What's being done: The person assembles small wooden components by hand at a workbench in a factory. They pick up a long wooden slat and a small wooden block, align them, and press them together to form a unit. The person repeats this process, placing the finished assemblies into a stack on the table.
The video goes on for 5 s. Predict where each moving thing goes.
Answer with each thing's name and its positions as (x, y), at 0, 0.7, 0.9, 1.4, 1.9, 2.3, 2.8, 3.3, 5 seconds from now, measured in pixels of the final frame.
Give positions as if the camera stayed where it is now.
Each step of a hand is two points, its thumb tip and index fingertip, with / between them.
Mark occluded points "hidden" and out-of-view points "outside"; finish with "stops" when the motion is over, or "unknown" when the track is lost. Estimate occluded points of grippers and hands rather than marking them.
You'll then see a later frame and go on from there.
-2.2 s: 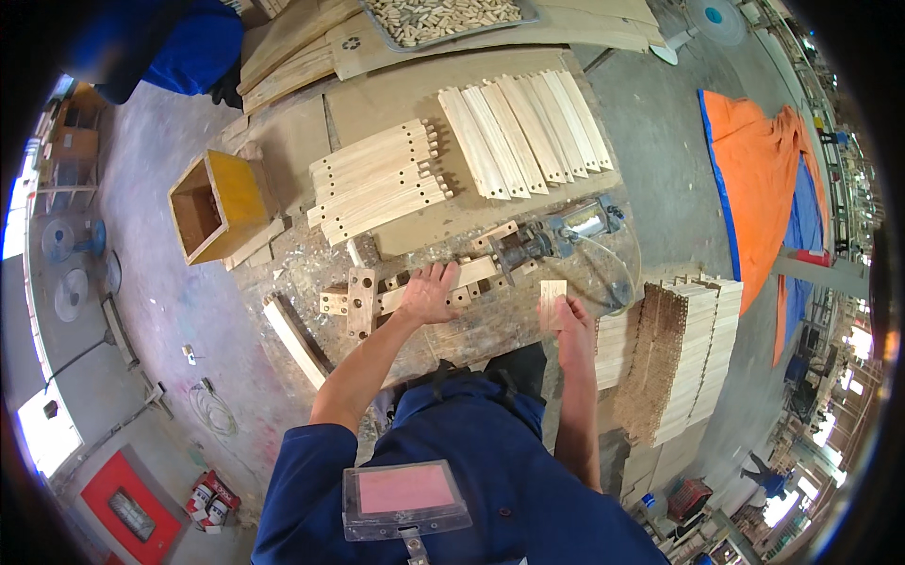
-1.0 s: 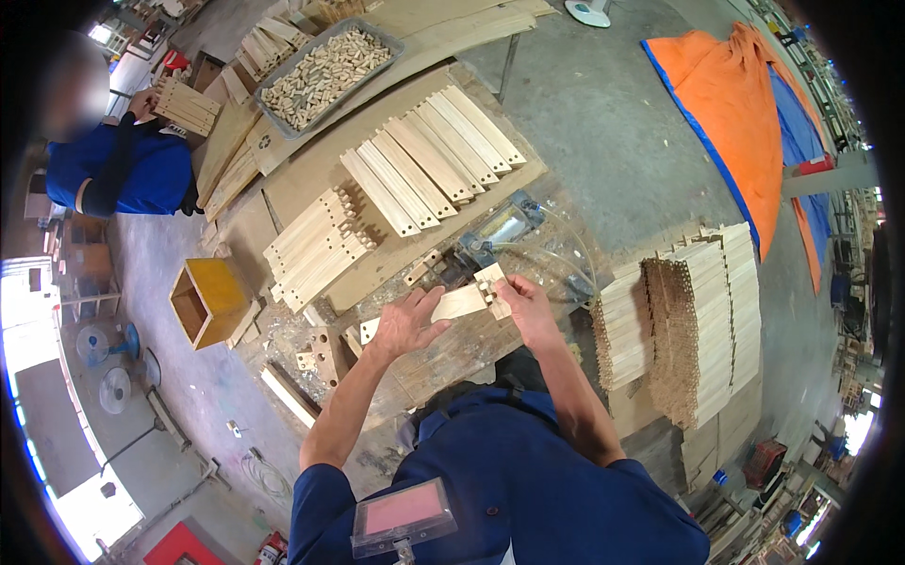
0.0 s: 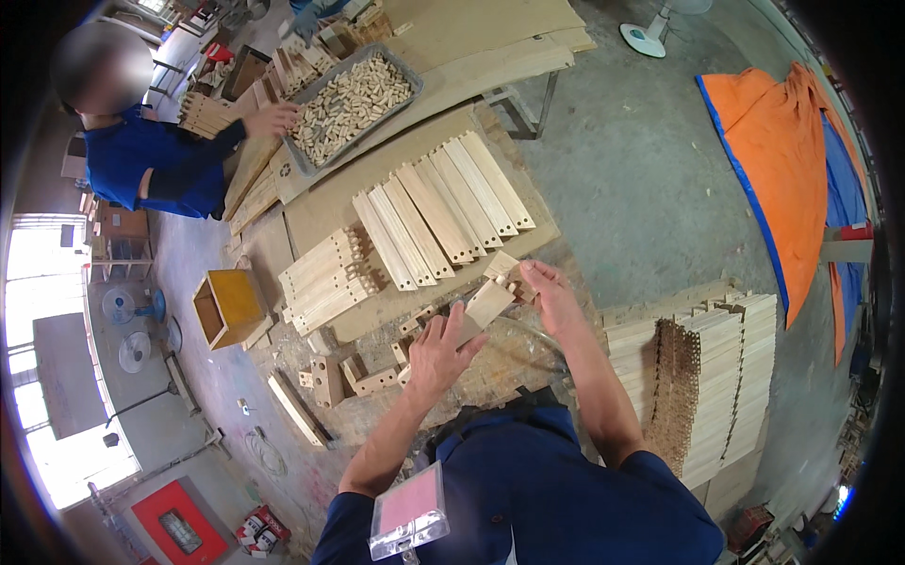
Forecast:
small wooden block: (509, 274) (528, 262) (532, 273) (514, 279) (516, 290) (569, 287) (583, 288) (556, 304) (456, 399)
long wooden slat with holes: (458, 329) (460, 317) (469, 299) (457, 320) (463, 310) (465, 207) (430, 214) (430, 214) hidden
long wooden slat with holes: hidden hidden hidden hidden hidden (332, 309) (332, 309) (342, 312) (379, 376)
left hand: (483, 339)/(459, 304) (476, 329)/(446, 301) (488, 308)/(456, 275) (456, 333)/(470, 294) (468, 289)/(448, 271) (469, 188)/(445, 178) (404, 233)/(390, 232) (351, 313)/(350, 298) (407, 392)/(389, 353)
right hand: (527, 261)/(511, 267) (540, 252)/(527, 256) (546, 260)/(533, 266) (527, 268)/(512, 274) (529, 279)/(514, 286) (585, 282)/(570, 285) (597, 281)/(583, 284) (569, 294)/(558, 297) (464, 399)/(462, 394)

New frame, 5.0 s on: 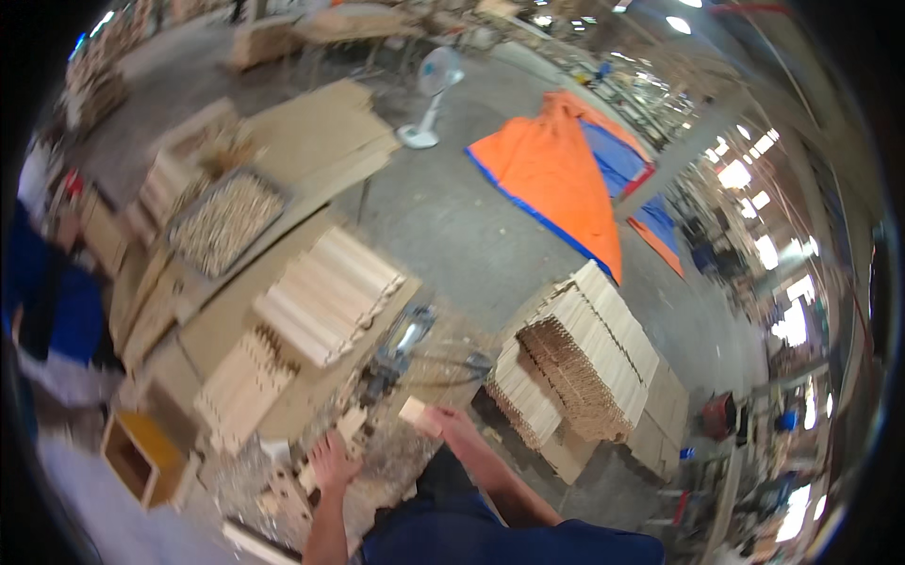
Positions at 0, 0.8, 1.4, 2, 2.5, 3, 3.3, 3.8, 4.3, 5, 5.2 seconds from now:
small wooden block: (420, 415) (393, 401) (393, 401) (395, 403) (408, 374) (392, 390) (395, 389) (460, 364) (496, 325) (469, 348) (452, 371)
long wooden slat with holes: (331, 449) (329, 432) (326, 433) (327, 432) (333, 429) (342, 442) (348, 441) (365, 300) (337, 264) hidden hidden
long wooden slat with holes: hidden hidden hidden hidden hidden hidden hidden (253, 394) (253, 394) (268, 394) (318, 413)
left hand: (363, 454)/(327, 425) (357, 444)/(323, 411) (355, 446)/(319, 412) (358, 445)/(324, 411) (357, 428)/(334, 402) (366, 441)/(340, 413) (369, 439)/(343, 414) (361, 274)/(330, 257) (344, 247)/(328, 247) (277, 395)/(275, 385) (321, 407)/(326, 394)
right hand: (428, 408)/(420, 411) (397, 392)/(387, 400) (398, 389)/(389, 398) (402, 393)/(392, 397) (416, 368)/(406, 365) (400, 385)/(390, 385) (404, 384)/(394, 384) (468, 361)/(457, 364) (505, 322)/(498, 326) (474, 347)/(468, 347) (458, 365)/(452, 366)

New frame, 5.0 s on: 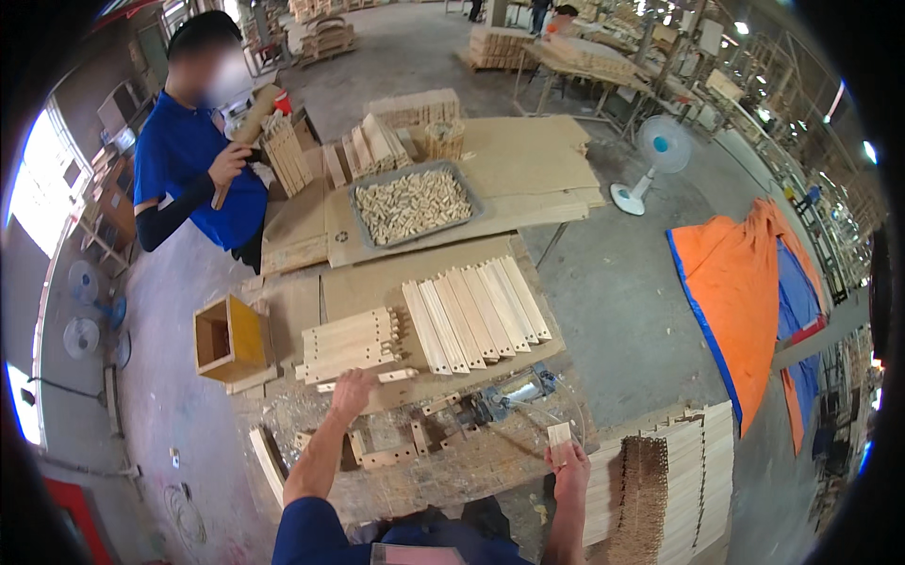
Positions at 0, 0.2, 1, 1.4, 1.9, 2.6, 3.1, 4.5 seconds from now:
small wooden block: (561, 441) (534, 452) (491, 440) (483, 438) (480, 437) (498, 439) (508, 428) (579, 365)
long wooden slat with holes: (366, 380) (397, 420) (390, 440) (391, 438) (392, 439) (392, 430) (443, 441) (537, 323)
left hand: (373, 386)/(377, 377) (403, 417)/(414, 409) (407, 465)/(400, 422) (407, 464)/(400, 422) (403, 465)/(395, 421) (415, 442)/(411, 411) (454, 455)/(457, 423) (543, 302)/(517, 276)
right hand: (567, 442)/(562, 439) (542, 451)/(536, 448) (497, 440)/(490, 436) (489, 436)/(481, 431) (487, 434)/(476, 431) (506, 443)/(500, 437) (519, 425)/(507, 422) (595, 359)/(579, 362)

